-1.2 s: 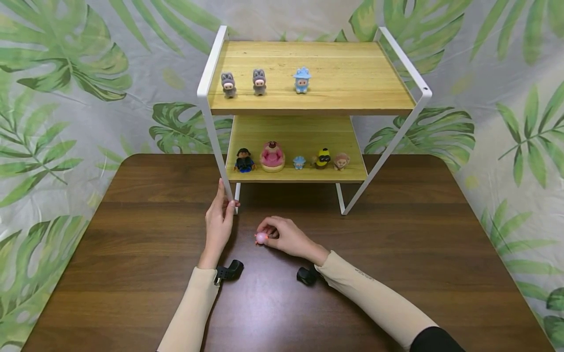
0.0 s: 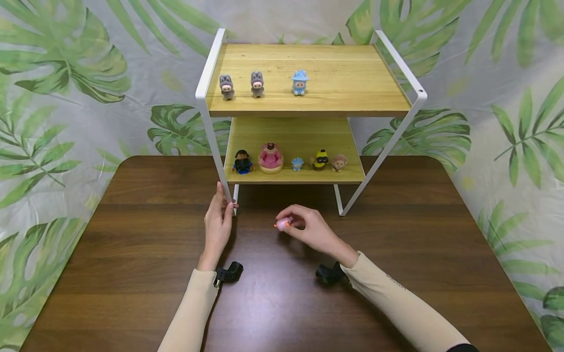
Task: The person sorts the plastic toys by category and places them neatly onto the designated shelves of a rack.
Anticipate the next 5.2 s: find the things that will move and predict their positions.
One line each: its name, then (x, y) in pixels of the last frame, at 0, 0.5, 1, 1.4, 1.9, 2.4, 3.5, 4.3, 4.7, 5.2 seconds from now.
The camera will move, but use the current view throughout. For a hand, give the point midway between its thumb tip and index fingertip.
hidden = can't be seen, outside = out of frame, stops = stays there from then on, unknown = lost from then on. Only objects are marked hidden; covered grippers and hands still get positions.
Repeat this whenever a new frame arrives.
pink duck toy: (283, 225) (291, 215) (300, 208) (306, 200) (320, 184) (328, 173) (344, 138) (354, 114) (358, 98) (356, 88)
right hand: (284, 223) (291, 215) (301, 206) (306, 199) (320, 183) (329, 169) (348, 132) (359, 105) (362, 91) (360, 77)

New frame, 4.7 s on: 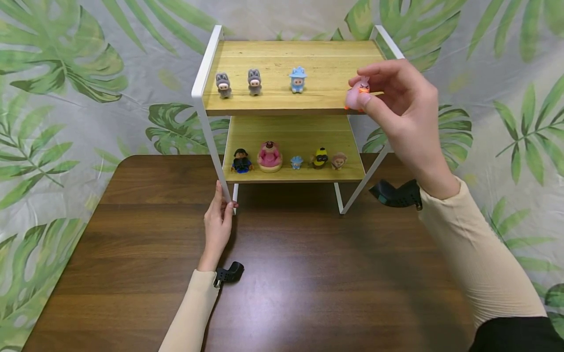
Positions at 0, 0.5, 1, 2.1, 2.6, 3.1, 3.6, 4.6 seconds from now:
pink duck toy: (357, 96) (355, 85) (352, 82) stops
right hand: (361, 88) (359, 74) (353, 72) (350, 72) (359, 71) (377, 80) (400, 95) (408, 145)

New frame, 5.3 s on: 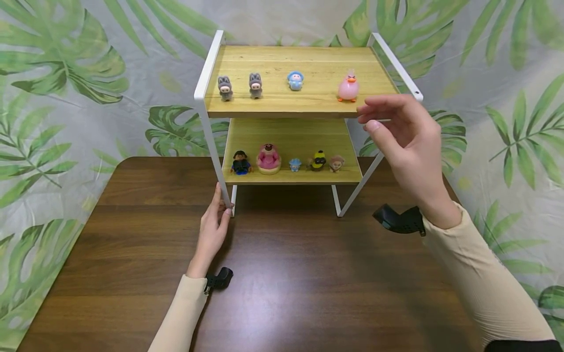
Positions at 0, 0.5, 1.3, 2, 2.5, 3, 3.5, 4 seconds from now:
right hand: (370, 115) (344, 94) (317, 74) (296, 69) (295, 75) (296, 80) (300, 85) (302, 84)

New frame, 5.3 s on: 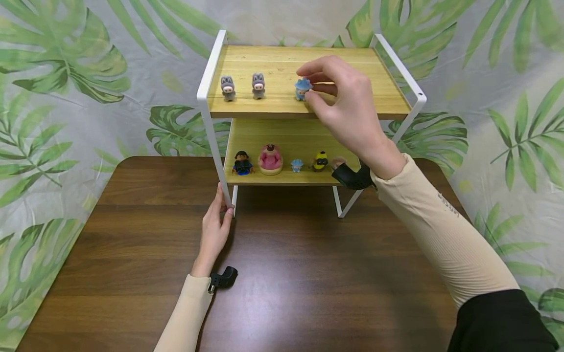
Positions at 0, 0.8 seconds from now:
right hand: (307, 85) (363, 107)

